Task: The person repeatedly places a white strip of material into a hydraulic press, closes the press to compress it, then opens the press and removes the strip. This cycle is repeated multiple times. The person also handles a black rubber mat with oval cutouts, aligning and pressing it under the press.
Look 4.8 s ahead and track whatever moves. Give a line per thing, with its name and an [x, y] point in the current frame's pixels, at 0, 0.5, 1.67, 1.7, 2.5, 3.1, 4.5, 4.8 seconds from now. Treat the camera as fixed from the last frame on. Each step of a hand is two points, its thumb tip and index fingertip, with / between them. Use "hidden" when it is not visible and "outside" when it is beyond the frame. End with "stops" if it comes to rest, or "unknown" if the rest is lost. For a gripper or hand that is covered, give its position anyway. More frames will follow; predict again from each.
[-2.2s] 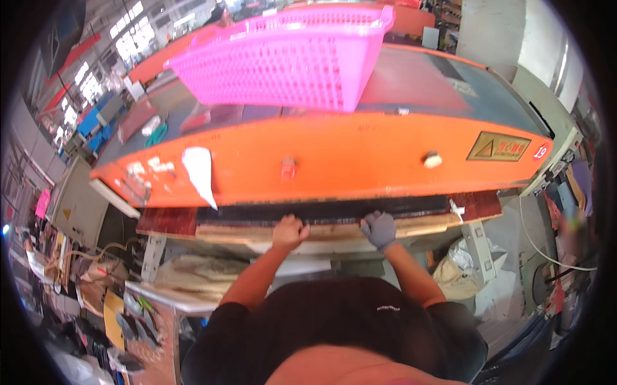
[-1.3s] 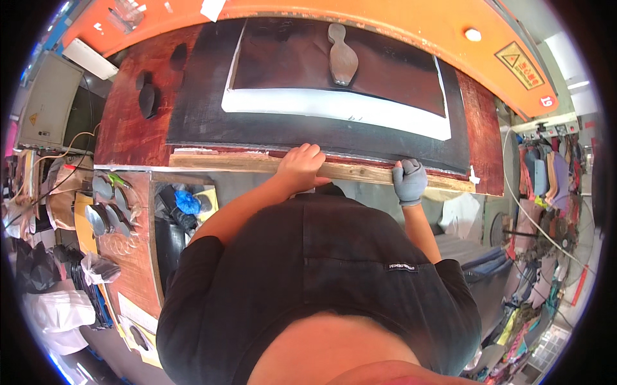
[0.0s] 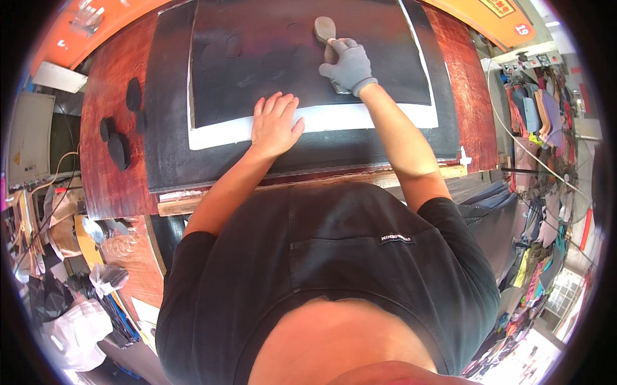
red wooden sliding press table with black cutting board: [294, 101] [294, 101] [337, 137] [342, 137] [357, 77] [334, 87] [318, 99] [318, 99]
black rubber sheet: [304, 58] [306, 56] [333, 88] [333, 88] hidden hidden [307, 63] [314, 67]
sole-shaped metal cutting die: [334, 56] [334, 56] [328, 67] stops
left hand: [299, 121]/[294, 101] [300, 120]/[295, 100] [308, 151]/[309, 140] [309, 163]/[309, 153] [302, 85]/[297, 86] [298, 93]/[287, 96] [229, 120]/[214, 99] [290, 124]/[286, 100]
right hand: [323, 65]/[333, 39] [322, 68]/[333, 43] [365, 166]/[369, 167] [367, 165]/[371, 166] [385, 83]/[389, 86] [374, 89]/[379, 91] [380, 101]/[396, 85] [355, 89]/[369, 66]

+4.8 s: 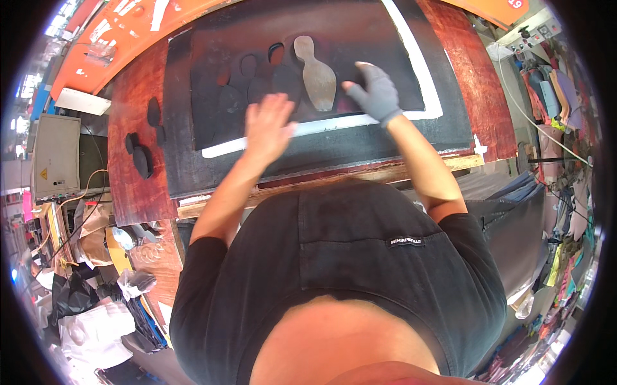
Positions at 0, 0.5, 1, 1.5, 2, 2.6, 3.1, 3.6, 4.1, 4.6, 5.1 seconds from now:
red wooden sliding press table with black cutting board: [308, 101] [308, 101] [308, 101] [308, 101] [308, 101] [344, 107] [333, 72] [379, 51] [350, 78] [330, 59] [316, 90]
black rubber sheet: [304, 72] [302, 74] [301, 73] [302, 72] [300, 69] [316, 78] hidden hidden hidden [319, 25] [308, 56]
sole-shaped metal cutting die: [316, 74] [334, 63] [344, 69] [345, 69] [345, 70] [349, 69] [349, 69] [349, 69] [349, 69] [349, 69] [345, 59]
left hand: [289, 127]/[283, 106] [315, 127]/[309, 108] [315, 125]/[309, 107] [315, 126]/[315, 108] [313, 128]/[311, 109] [310, 133]/[311, 118] [302, 93]/[295, 96] [303, 66]/[295, 71] [301, 85]/[291, 91] [328, 103]/[318, 103] [342, 126]/[340, 97]
right hand: [344, 86]/[357, 63] [323, 60]/[326, 48] [334, 74]/[342, 57] [335, 76]/[343, 54] [348, 73]/[359, 55] [389, 158]/[394, 159] [432, 12]/[423, 15] [381, 59]/[388, 59] [377, 74]/[380, 76] [403, 93]/[407, 98] [336, 75]/[346, 52]

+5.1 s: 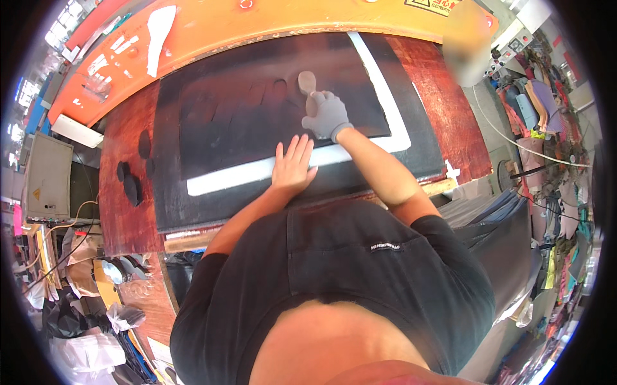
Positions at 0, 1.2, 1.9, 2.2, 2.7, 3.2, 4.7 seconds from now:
red wooden sliding press table with black cutting board: [289, 135] [289, 135] [302, 158] [328, 169] [328, 115] [338, 120] [301, 138]
black rubber sheet: [278, 104] [269, 113] [281, 121] [293, 139] hidden hidden [276, 99]
sole-shaped metal cutting die: [313, 104] [339, 103] [335, 102] [335, 102] hidden hidden [327, 99]
left hand: [313, 171]/[309, 143] [308, 172]/[306, 145] [310, 167]/[309, 146] [318, 188]/[312, 180] [299, 131]/[291, 133] [298, 130]/[289, 132] [328, 161]/[322, 137]
right hand: [306, 120]/[315, 95] [331, 120]/[336, 91] [353, 198]/[358, 198] [349, 191]/[353, 190] [389, 65]/[383, 67] [354, 122]/[359, 119] [320, 103]/[333, 93]

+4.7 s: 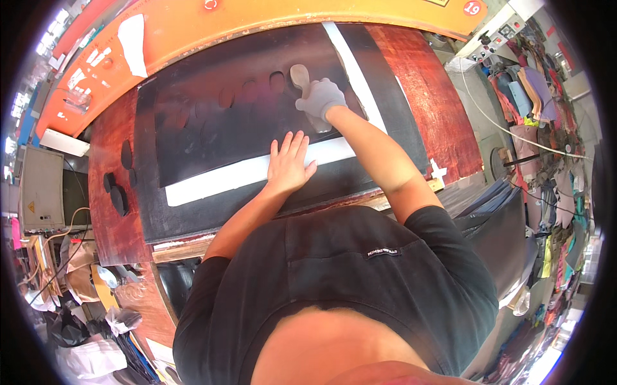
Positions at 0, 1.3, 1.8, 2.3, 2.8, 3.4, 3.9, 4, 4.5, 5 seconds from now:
red wooden sliding press table with black cutting board: [280, 140] [280, 140] [280, 140] [280, 140] [289, 146] [292, 114] [313, 96] [311, 96] [286, 120] [264, 110]
black rubber sheet: [255, 101] [258, 106] [257, 106] [257, 107] [264, 112] hidden hidden hidden hidden [240, 67]
sole-shaped metal cutting die: [309, 98] [327, 94] [332, 95] stops
right hand: [301, 103]/[316, 91] [325, 127]/[332, 100] [332, 126]/[341, 103] [357, 132]/[373, 118] [365, 182]/[368, 184] [379, 46]/[370, 51] [342, 92]/[349, 92] [341, 94]/[347, 94] [338, 121]/[344, 121] [334, 107]/[342, 101]

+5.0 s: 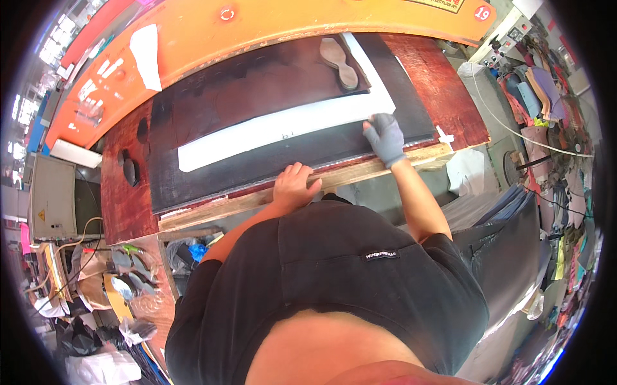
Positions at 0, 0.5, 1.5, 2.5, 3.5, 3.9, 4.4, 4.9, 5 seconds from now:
red wooden sliding press table with black cutting board: [289, 130] [291, 171] stops
black rubber sheet: [265, 87] [273, 136] [295, 178] [295, 171] [291, 172] [295, 179] [284, 175] stops
sole-shaped metal cutting die: [338, 63] [366, 121] [440, 165] [437, 182] stops
bunch of black sole-shaped cutouts: hidden hidden hidden [388, 171] [369, 153] [369, 183] [356, 138] [379, 64] [402, 35]
left hand: [317, 184]/[308, 178] [302, 177]/[289, 153] [354, 241]/[349, 227] [378, 192]/[388, 192] [359, 206]/[362, 204] [359, 204]/[367, 195] [341, 207]/[347, 207] [339, 210]/[343, 210] [339, 210]/[343, 212]
right hand: [364, 128]/[370, 121] [365, 141]/[368, 121] [411, 172]/[411, 156] [392, 172]/[384, 165] [350, 145]/[356, 135] [370, 203]/[361, 188] [372, 123]/[371, 112] [407, 41]/[405, 32] [423, 28]/[421, 20]

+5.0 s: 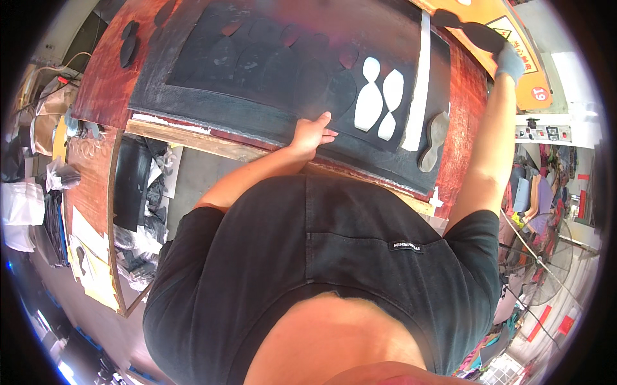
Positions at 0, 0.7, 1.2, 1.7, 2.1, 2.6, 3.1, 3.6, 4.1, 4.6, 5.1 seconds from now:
black rubber sheet: [299, 53] [305, 48] [304, 44] [306, 47] [301, 46] [294, 50] [304, 51] [303, 47] [287, 41] [255, 32] [250, 26]
bunch of black sole-shaped cutouts: [472, 32] [346, 85] [396, 3] [320, 48] outside [288, 43] [263, 62] outside [220, 52] outside [179, 45]
left hand: [329, 111]/[328, 120] [322, 109]/[334, 114] [297, 99]/[296, 109] [293, 99]/[305, 103] [275, 98]/[274, 107] [263, 102]/[275, 103] [244, 97]/[255, 98] [241, 97]/[250, 97] [202, 85]/[219, 86] [177, 79]/[186, 83] [168, 76]/[179, 78]
right hand: [493, 39]/[494, 35] [338, 111]/[345, 96] [381, 22]/[386, 16] [327, 58]/[333, 51] outside [288, 61]/[292, 47] [267, 91]/[258, 71] outside [232, 77]/[219, 57] outside [195, 69]/[175, 48]

